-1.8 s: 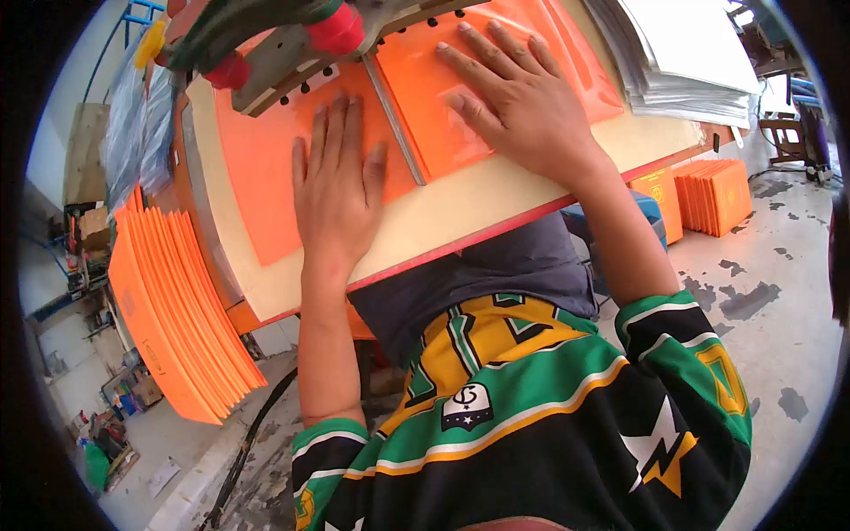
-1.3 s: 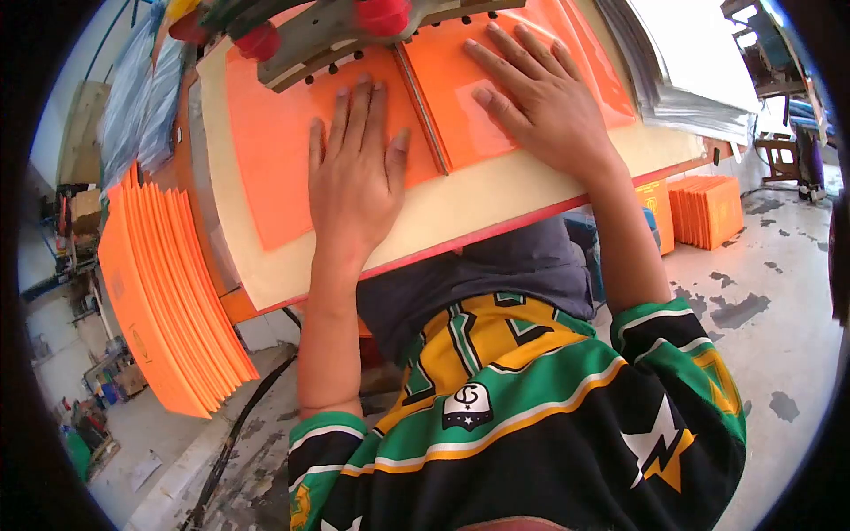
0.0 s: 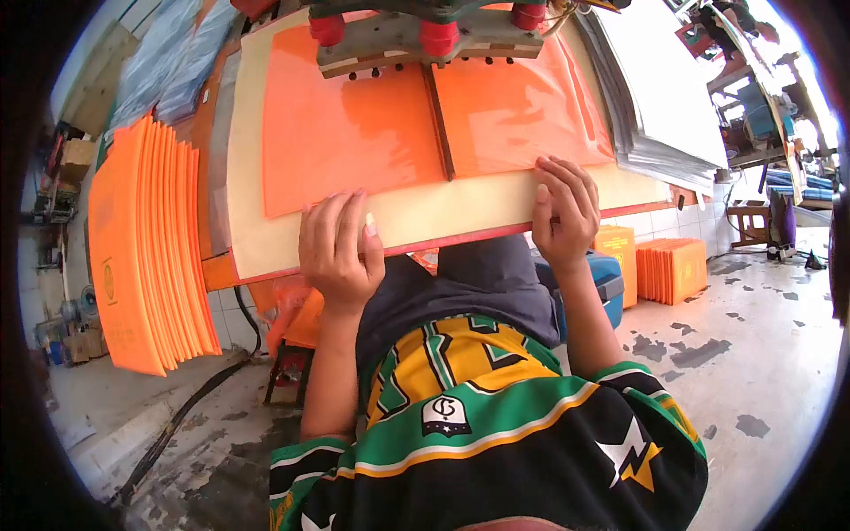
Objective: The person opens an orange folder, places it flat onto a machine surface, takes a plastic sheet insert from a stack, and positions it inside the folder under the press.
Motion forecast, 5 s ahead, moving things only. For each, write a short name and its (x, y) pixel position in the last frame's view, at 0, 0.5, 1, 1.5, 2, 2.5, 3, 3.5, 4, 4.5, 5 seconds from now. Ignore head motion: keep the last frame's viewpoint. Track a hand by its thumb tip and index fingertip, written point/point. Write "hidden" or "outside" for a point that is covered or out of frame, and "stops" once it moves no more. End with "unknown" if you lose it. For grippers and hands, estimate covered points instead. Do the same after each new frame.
translucent white plastic sheet insert: (660, 82) (660, 82) (660, 82) (660, 82) (660, 82) (660, 82) (660, 82) (664, 60) (660, 49) (668, 49) (665, 116)
left hand: (366, 223)/(361, 192) (365, 222)/(360, 196) (364, 221)/(359, 196) (363, 220)/(360, 195) (363, 222)/(359, 195) (363, 221)/(358, 195) (362, 223)/(356, 195) (362, 223)/(356, 196) (361, 223)/(357, 196) (362, 226)/(358, 198) (567, 300)/(568, 234)

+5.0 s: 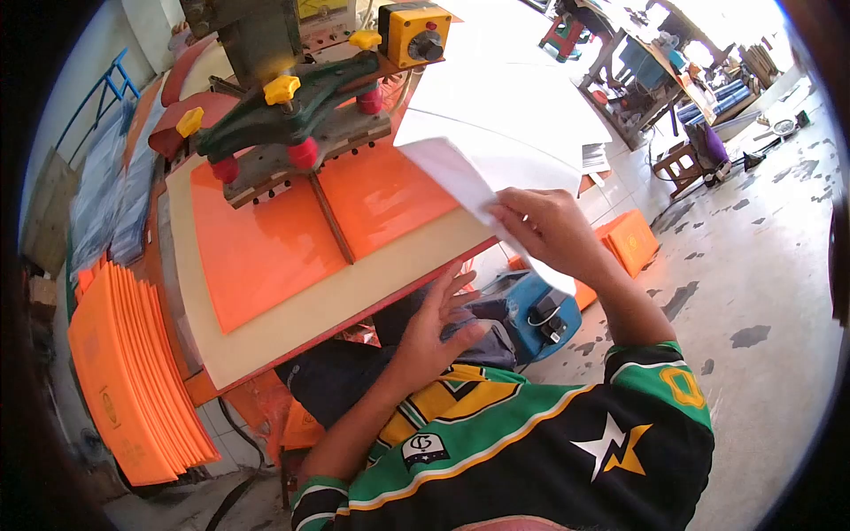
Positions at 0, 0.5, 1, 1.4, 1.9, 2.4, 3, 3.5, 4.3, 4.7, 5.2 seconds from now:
translucent white plastic sheet insert: (498, 133) (483, 178) (472, 189) (466, 224) (471, 216) (446, 222) (408, 360) (404, 333) (424, 383) (393, 318) (388, 327)
left hand: (480, 324)/(462, 269) (466, 304)/(470, 294) (438, 314)/(437, 298) (412, 335)/(415, 326) (379, 311)/(374, 286) (270, 331)/(263, 301) (237, 435)/(232, 419) (247, 431)/(235, 410) (237, 448)/(253, 434) (212, 417)/(209, 401) (212, 402)/(225, 412)
right hand: (498, 213)/(493, 209) (512, 130)/(515, 110) (532, 128)/(552, 113) (572, 157)/(568, 149) (598, 165)/(584, 149) (595, 211)/(594, 187) (568, 292)/(555, 279) (565, 308)/(558, 295) (573, 318)/(558, 313) (553, 224)/(546, 216) (529, 226)/(518, 226)

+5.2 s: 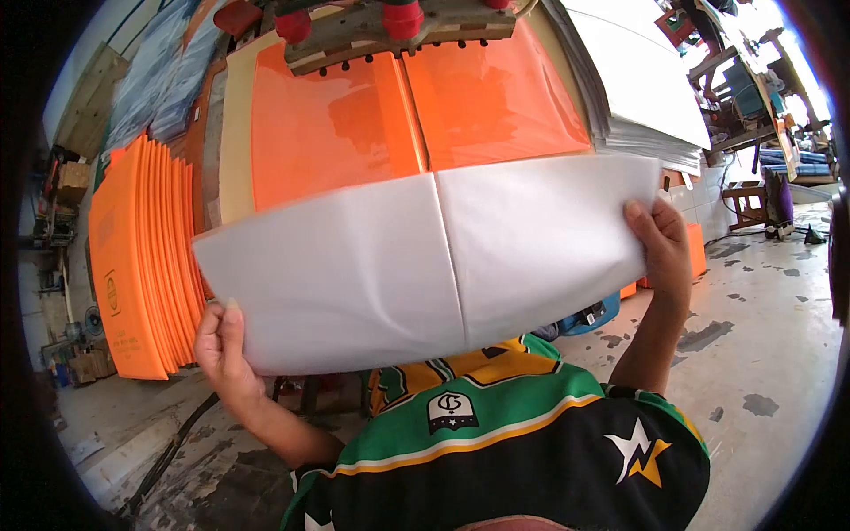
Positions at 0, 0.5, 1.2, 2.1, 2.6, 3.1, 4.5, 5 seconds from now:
translucent white plastic sheet insert: (450, 259) (450, 256) (426, 183) (423, 156) (427, 168) (427, 168) (410, 110) (414, 110)
left hand: (225, 302)/(237, 315) (255, 275)/(265, 287) (244, 193)/(252, 208) (255, 132)/(243, 120) (246, 201)/(228, 172) (252, 276)/(250, 285) (250, 176)/(247, 176) (255, 179)/(249, 176)
right hand: (629, 201)/(614, 197) (593, 188)/(585, 194) (566, 108)/(570, 123) (534, 51)/(543, 48) (600, 153)/(606, 150) (601, 179)/(609, 183) (568, 117)/(577, 124) (568, 117)/(578, 124)

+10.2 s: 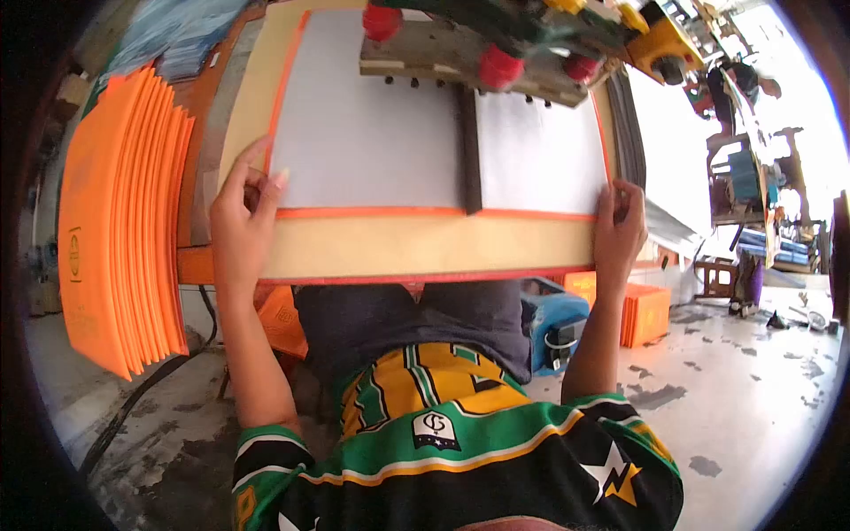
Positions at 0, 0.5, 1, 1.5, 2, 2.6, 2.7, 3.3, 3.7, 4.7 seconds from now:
translucent white plastic sheet insert: (466, 130) (458, 113) (481, 104) (482, 102) (480, 105) (476, 106) (472, 104) (469, 143) (468, 129) (469, 123)
left hand: (278, 172)/(268, 149) (281, 195)/(282, 157) (282, 205)/(289, 172) (277, 183)/(286, 164) (276, 183)/(286, 166) (283, 186)/(287, 161) (281, 201)/(287, 167) (274, 184)/(272, 162) (266, 177)/(262, 161) (391, 223)/(359, 178)
right hand: (609, 190)/(614, 189) (612, 199)/(609, 182) (623, 211)/(621, 200) (623, 211)/(620, 211) (621, 210)/(619, 208) (622, 207)/(620, 194) (619, 205)/(617, 195) (620, 200)/(627, 186) (619, 197)/(621, 187) (567, 223)/(596, 197)

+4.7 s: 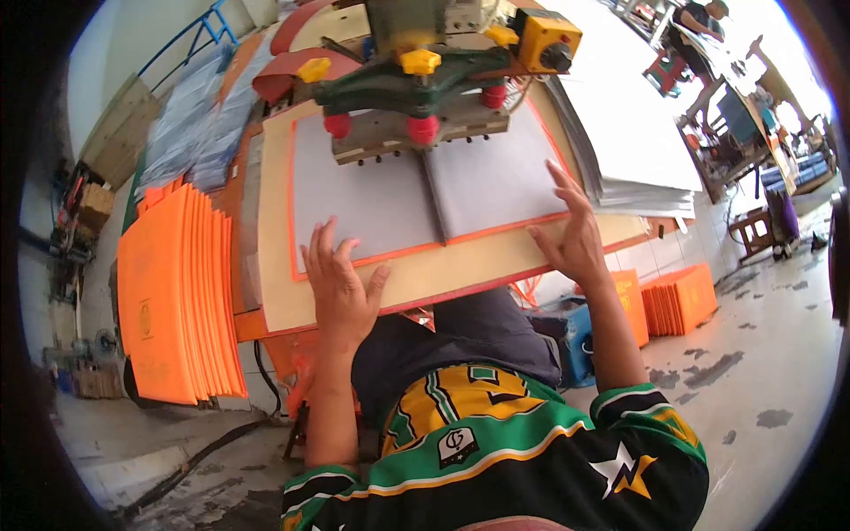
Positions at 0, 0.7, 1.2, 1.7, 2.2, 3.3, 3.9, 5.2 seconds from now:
left hand: (387, 265)/(353, 237) (387, 267)/(359, 243) (378, 266)/(362, 248) (368, 265)/(362, 255) stops
right hand: (531, 226)/(547, 195) (543, 217)/(553, 192) (548, 212)/(552, 210) (550, 209)/(551, 208) stops

